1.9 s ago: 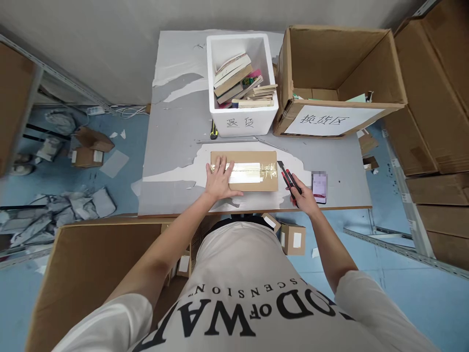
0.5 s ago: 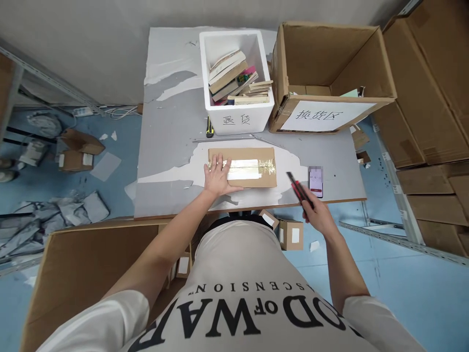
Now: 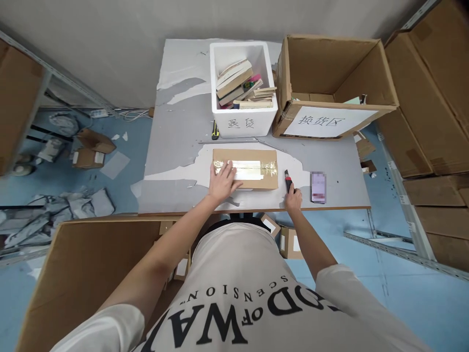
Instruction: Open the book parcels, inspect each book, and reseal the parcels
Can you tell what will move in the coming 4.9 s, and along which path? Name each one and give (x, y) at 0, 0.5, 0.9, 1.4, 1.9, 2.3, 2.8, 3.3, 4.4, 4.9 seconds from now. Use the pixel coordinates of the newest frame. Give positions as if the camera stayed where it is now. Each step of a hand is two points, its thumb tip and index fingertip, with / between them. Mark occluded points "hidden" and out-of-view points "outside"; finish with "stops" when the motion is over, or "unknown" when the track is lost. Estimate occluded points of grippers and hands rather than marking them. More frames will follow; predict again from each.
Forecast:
red and black utility knife: (289, 184) (288, 198) stops
green children's picture book: hidden hidden hidden hidden (239, 173) (239, 173) (239, 173) (239, 173) (237, 167) (237, 163)
left hand: (241, 184)/(237, 169) (243, 200)/(239, 181) (241, 201)/(240, 181) (235, 196)/(229, 172) (216, 191)/(217, 164) (221, 188)/(221, 163) (248, 181)/(243, 180) (241, 193)/(216, 164) (242, 195)/(231, 183) (243, 192)/(230, 171)
right hand: (289, 194)/(292, 185) (266, 170)/(270, 153) (257, 150)/(260, 147) (260, 142)/(260, 132) (255, 186)/(256, 181) (264, 200)/(263, 194) (256, 173)/(254, 175) (266, 182)/(284, 156) (248, 179)/(260, 174) (263, 161)/(263, 151)

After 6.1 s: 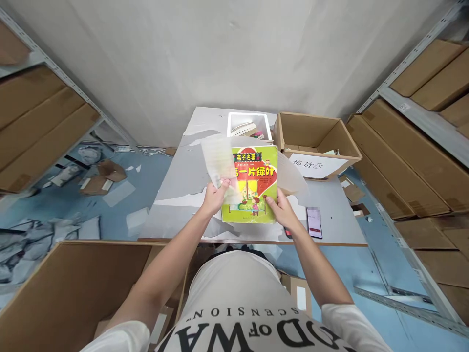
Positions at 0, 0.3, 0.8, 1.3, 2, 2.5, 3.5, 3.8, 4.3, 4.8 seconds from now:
taped cardboard box with white labels: (242, 185) (237, 185) (227, 185) stops
green children's picture book: (250, 185) (254, 188) (268, 179) (262, 185) (257, 187) (260, 192) (256, 187) (261, 185) (253, 170) (257, 185)
translucent white wrapping sheet: (221, 168) (225, 171) (181, 172) (181, 187) (181, 206) stops
left hand: (230, 181)/(231, 177) (230, 183)/(232, 179) (161, 189)/(163, 190) unknown
right hand: (266, 197)/(264, 189) (272, 198)/(271, 191) (284, 193)/(284, 188) (278, 198)/(277, 191) (278, 191)/(278, 182) (280, 161)/(281, 156) (274, 156)/(272, 151) (272, 153)/(270, 151) (261, 140)/(261, 140) (257, 153)/(258, 155)

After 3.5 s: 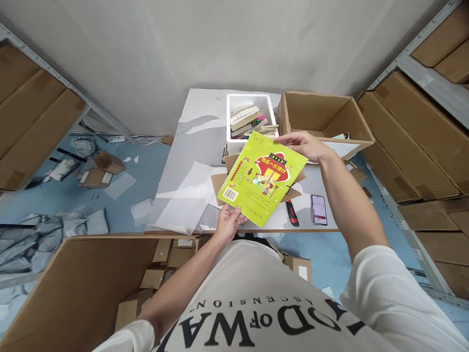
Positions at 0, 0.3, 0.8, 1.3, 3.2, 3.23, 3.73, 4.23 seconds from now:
taped cardboard box with white labels: (234, 178) (234, 178) (234, 178) (234, 178) (254, 182) (254, 182) (251, 188) (250, 189)
green children's picture book: (262, 179) (268, 176) (257, 160) (262, 175) (244, 112) stops
left hand: (242, 207)/(238, 203) (243, 203)/(232, 192) (250, 204)/(254, 207) (256, 211)/(259, 220) unknown
right hand: (283, 145)/(281, 139) (282, 142)/(280, 139) (270, 128)/(269, 127) (264, 142)/(265, 143) unknown

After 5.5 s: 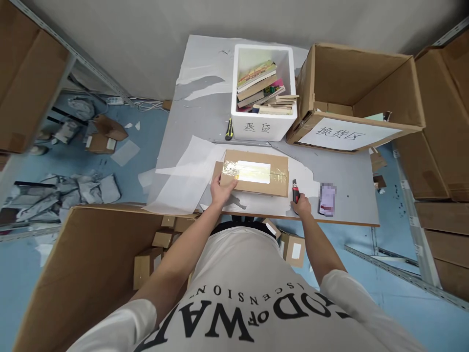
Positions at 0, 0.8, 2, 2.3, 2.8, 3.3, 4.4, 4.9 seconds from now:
taped cardboard box with white labels: (254, 174) hidden (253, 173) (253, 175) (255, 174) (252, 177) outside (332, 319)
red and black utility knife: (295, 193) (239, 168) (318, 181) (301, 191) stops
translucent white wrapping sheet: (185, 178) (185, 178) (185, 178) (185, 178) (186, 179) hidden (320, 227) (306, 239)
right hand: (293, 201)/(300, 195) (247, 171)/(235, 166) (321, 189)/(322, 177) (300, 201)/(305, 193) (293, 187)/(294, 182) (279, 186)/(276, 183) unknown

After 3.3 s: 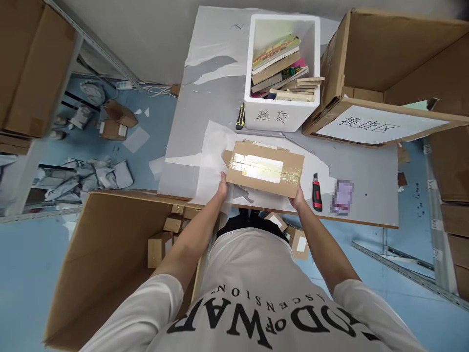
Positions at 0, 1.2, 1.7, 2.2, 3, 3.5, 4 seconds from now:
taped cardboard box with white labels: (264, 169) outside (340, 317) (329, 269) hidden hidden hidden
translucent white wrapping sheet: hidden (344, 231) (320, 239) (309, 243) hidden hidden hidden

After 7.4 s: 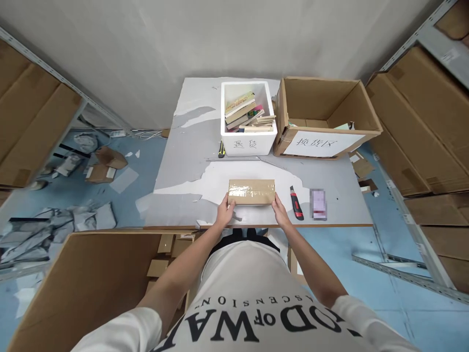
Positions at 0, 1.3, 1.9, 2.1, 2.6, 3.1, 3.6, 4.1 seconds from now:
left hand: (235, 199)/(230, 191) (233, 196)/(234, 198) (236, 197)/(235, 196) (229, 203)/(228, 198) (238, 209)/(236, 203) (237, 195)/(235, 197) (236, 197)/(234, 195) unknown
right hand: (272, 199)/(274, 189) (275, 197)/(272, 198) (273, 198)/(270, 199) (279, 206)/(277, 200) (271, 212)/(271, 200) (275, 191)/(274, 196) (276, 192)/(274, 196) (272, 210)/(272, 201)

